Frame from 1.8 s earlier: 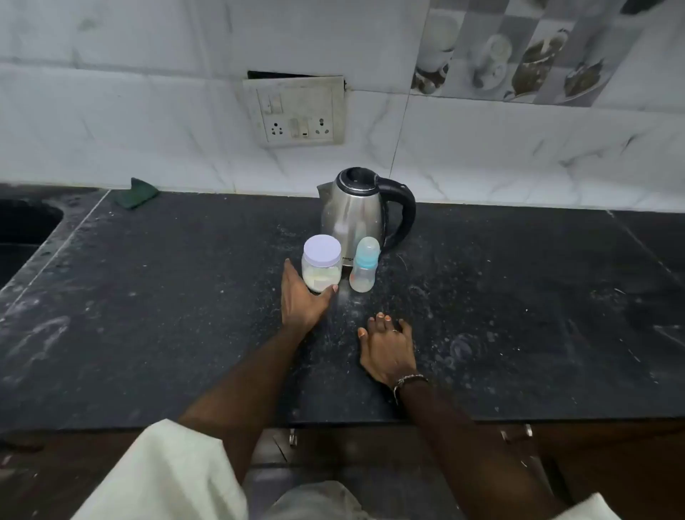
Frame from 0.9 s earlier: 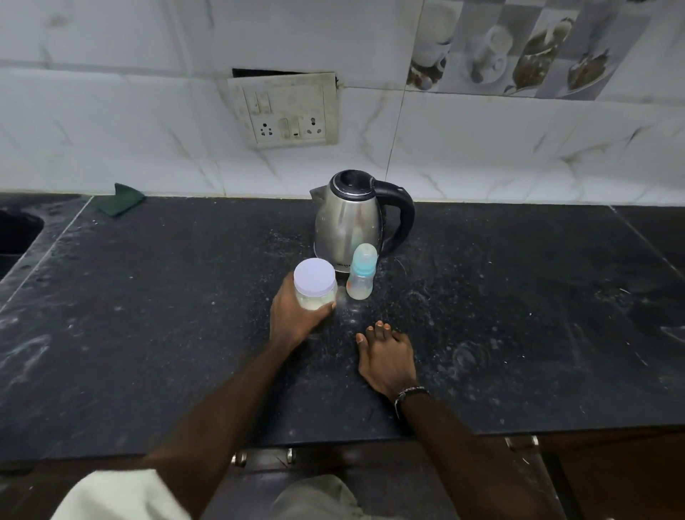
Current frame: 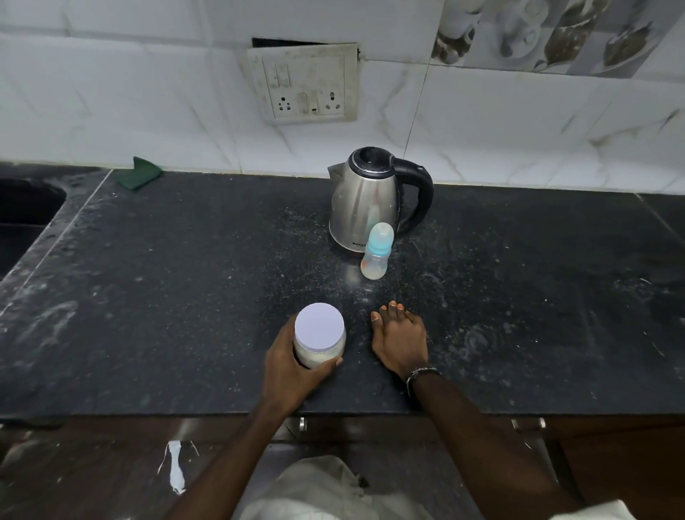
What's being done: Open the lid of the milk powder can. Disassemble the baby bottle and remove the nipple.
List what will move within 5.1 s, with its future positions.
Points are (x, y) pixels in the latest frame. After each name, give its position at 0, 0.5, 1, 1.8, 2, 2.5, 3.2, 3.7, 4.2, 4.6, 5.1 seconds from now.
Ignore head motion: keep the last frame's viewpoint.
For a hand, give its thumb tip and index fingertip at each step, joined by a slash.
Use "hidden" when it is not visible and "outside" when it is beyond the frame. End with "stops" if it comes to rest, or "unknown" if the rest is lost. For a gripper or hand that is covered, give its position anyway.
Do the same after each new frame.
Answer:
clear jar of milk powder: (319, 343) (319, 346) (315, 351) (314, 353) (313, 353) (309, 359) (320, 340) stops
round lavender lid: (319, 325) (315, 329) (305, 327) (299, 325) (301, 335) (297, 331) (366, 365) (354, 379) stops
clear baby bottle: (375, 264) (375, 264) (375, 264) (375, 264) (375, 264) (375, 264) (375, 264) (375, 264) (375, 264) (373, 263) (391, 313)
clear plastic bottle cap: (381, 234) (381, 234) (381, 234) (381, 234) (381, 234) (381, 234) (381, 234) (381, 234) (381, 234) (381, 233) (402, 286)
bottle nipple with turquoise ring: (378, 249) (378, 249) (378, 249) (378, 249) (378, 249) (378, 249) (378, 249) (378, 249) (378, 249) (378, 247) (397, 298)
left hand: (340, 362)/(307, 314) (338, 362)/(303, 316) (337, 364)/(309, 317) (337, 368)/(312, 332) (334, 368)/(309, 326) (333, 369)/(310, 326) (339, 368)/(312, 318) (340, 367)/(310, 317) (340, 367)/(311, 318) (341, 366)/(308, 318) (342, 368)/(289, 311)
right hand: (377, 317)/(384, 320) (306, 299)/(336, 304) (289, 336)/(317, 315) (285, 324)/(316, 314) (305, 337)/(302, 318) (291, 329)/(310, 317) (363, 394)/(381, 380) (350, 423)/(366, 388) (373, 263)/(404, 237) (367, 252)/(389, 237) (386, 306)/(407, 286)

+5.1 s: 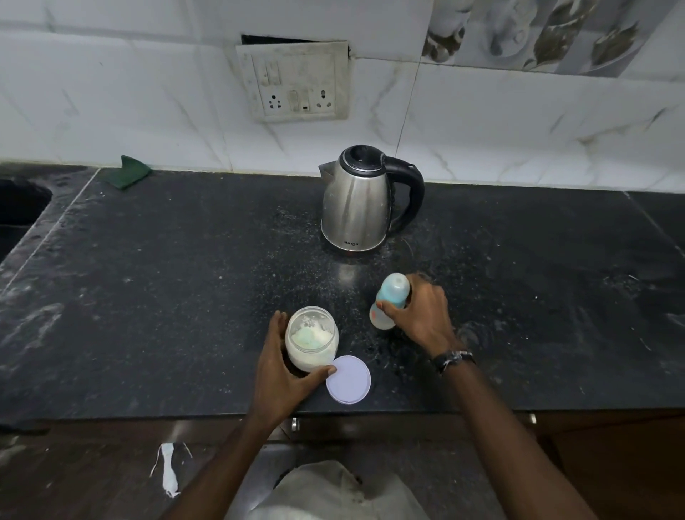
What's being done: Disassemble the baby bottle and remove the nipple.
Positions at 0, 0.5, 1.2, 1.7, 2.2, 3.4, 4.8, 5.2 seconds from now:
clear baby bottle: (384, 313) (400, 346) (404, 343) (394, 344) (400, 343) (400, 343) (397, 340) (394, 343)
clear plastic bottle cap: (396, 285) (413, 322) (413, 321) (423, 319) (435, 317) (473, 327) stops
bottle nipple with turquoise ring: (391, 298) (407, 333) (408, 334) (409, 332) (409, 329) (409, 329) (408, 325) (400, 322)
left hand: (335, 368)/(282, 311) (390, 364)/(355, 305) (416, 347)/(407, 325) (414, 348)/(404, 340) (418, 349)/(406, 320) (416, 349)/(403, 316) (414, 350)/(403, 324) (417, 351)/(404, 330)
right hand: (380, 305)/(401, 286) (395, 342)/(414, 320) (395, 337)/(413, 318) (384, 305)/(415, 319) (425, 331)/(427, 292) (458, 318)/(481, 308) (398, 337)/(391, 311) (395, 323)/(406, 310)

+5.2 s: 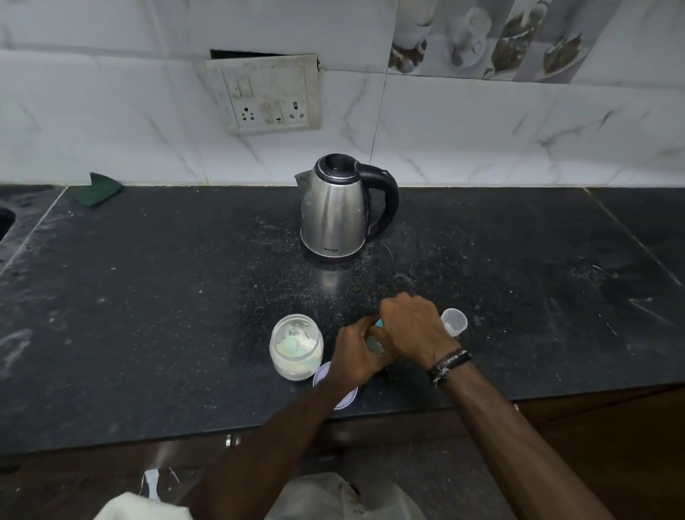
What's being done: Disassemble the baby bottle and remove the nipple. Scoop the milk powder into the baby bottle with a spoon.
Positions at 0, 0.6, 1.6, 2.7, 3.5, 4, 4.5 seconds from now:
clear baby bottle: (376, 343) (382, 335) (386, 335) (363, 350) stops
bottle nipple with turquoise ring: (380, 323) (417, 305) (428, 345) (428, 348) (423, 345) stops
left hand: (399, 350)/(385, 331) (397, 351)/(387, 322) (397, 351)/(388, 321) (407, 367)/(365, 296) (318, 376)/(254, 306) (321, 373)/(272, 314) (319, 370)/(272, 318)
right hand: (375, 324)/(385, 311) (411, 319)/(400, 288) (438, 355)/(425, 336) (419, 326)/(424, 307) (308, 327)/(295, 333) (305, 351)/(302, 351) (305, 356)/(303, 360)

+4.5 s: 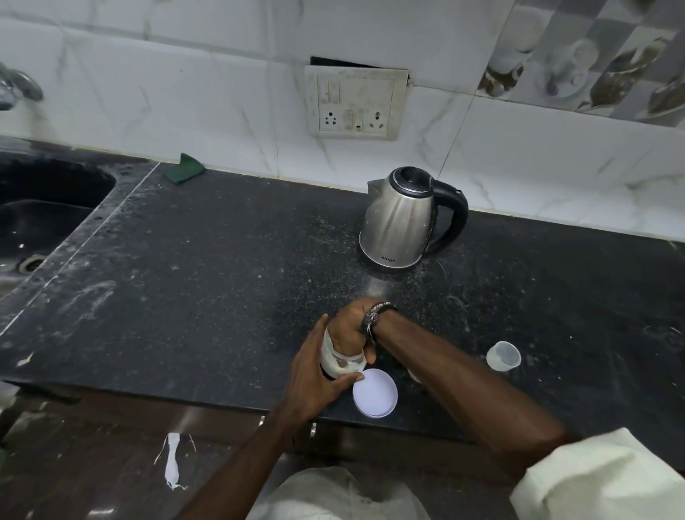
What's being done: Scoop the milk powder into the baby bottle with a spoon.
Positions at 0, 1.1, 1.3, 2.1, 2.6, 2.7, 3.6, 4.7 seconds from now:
small pale green scoop: hidden hidden hidden (348, 336) (356, 331) (357, 329) (361, 329) (387, 317)
right hand: (352, 358)/(347, 361) (352, 332)/(348, 333) (349, 334)/(343, 333) (355, 328)/(351, 332) (375, 320)/(373, 322) (379, 318)/(378, 319) (383, 317)/(379, 319) (417, 315)/(416, 313)

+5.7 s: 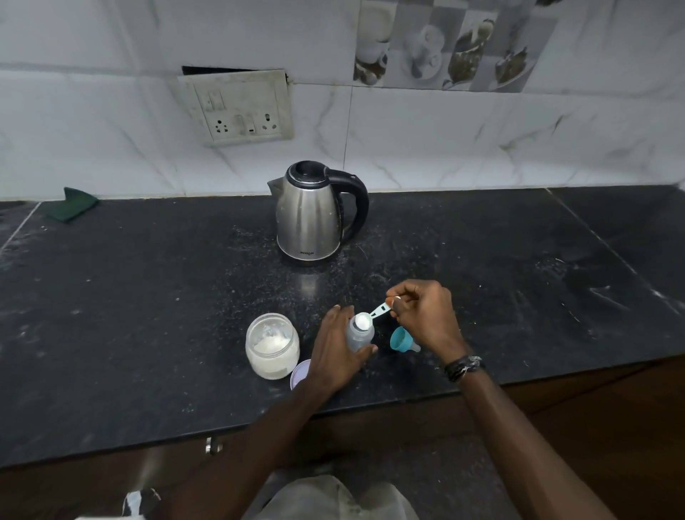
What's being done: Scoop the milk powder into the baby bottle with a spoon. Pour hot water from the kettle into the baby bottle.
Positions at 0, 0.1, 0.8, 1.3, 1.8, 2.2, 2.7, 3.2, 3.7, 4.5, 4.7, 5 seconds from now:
clear baby bottle: (360, 333) (360, 334) (358, 333) (355, 334) (355, 334) (356, 334) (355, 332) (356, 333) (357, 333) (351, 342) (350, 345) (358, 332)
small pale green scoop: (374, 315) (371, 317) (361, 326) (357, 325) (357, 324) (356, 322) (357, 322) (358, 321) (319, 291) (291, 330) (285, 338) (285, 338)
left hand: (374, 350)/(351, 314) (374, 346)/(356, 318) stops
right hand: (391, 301)/(388, 299) (385, 303)/(381, 301) (367, 325)/(372, 325) (361, 325)/(366, 329) (363, 321)/(366, 325) (361, 324)/(363, 328) (360, 319)/(365, 323) (365, 317)/(370, 320) (326, 273)/(339, 280) (276, 323)/(272, 316) (259, 279)/(273, 295) (339, 182)/(337, 202)

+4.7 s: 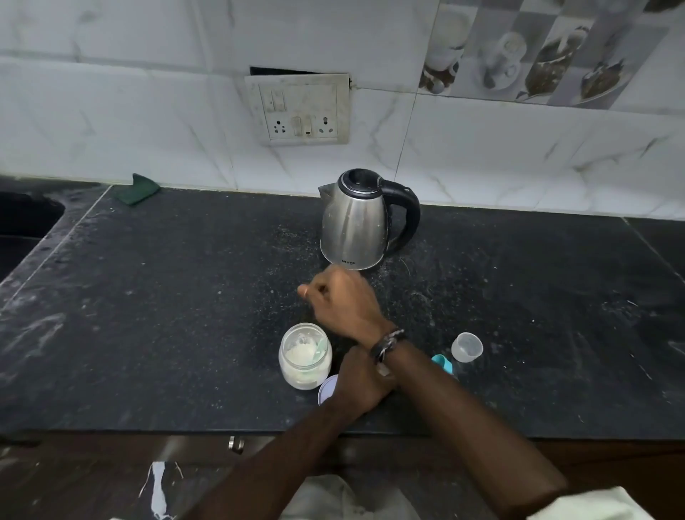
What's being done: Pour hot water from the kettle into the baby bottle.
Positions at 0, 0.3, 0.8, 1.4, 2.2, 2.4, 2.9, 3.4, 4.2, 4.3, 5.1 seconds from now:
clear baby bottle: (384, 368) (394, 356) stops
steel kettle with black handle: (355, 220) (355, 220) (357, 219) (363, 230) (434, 270) (446, 275) (452, 289) (455, 296) (461, 298) stops
right hand: (301, 288)/(312, 306) (393, 195)/(388, 215) (399, 172)/(403, 204) (417, 196)/(412, 220) (486, 209)/(490, 230) (494, 208)/(494, 227) (481, 226)/(495, 238) (468, 232)/(488, 245) (470, 237)/(490, 248) stops

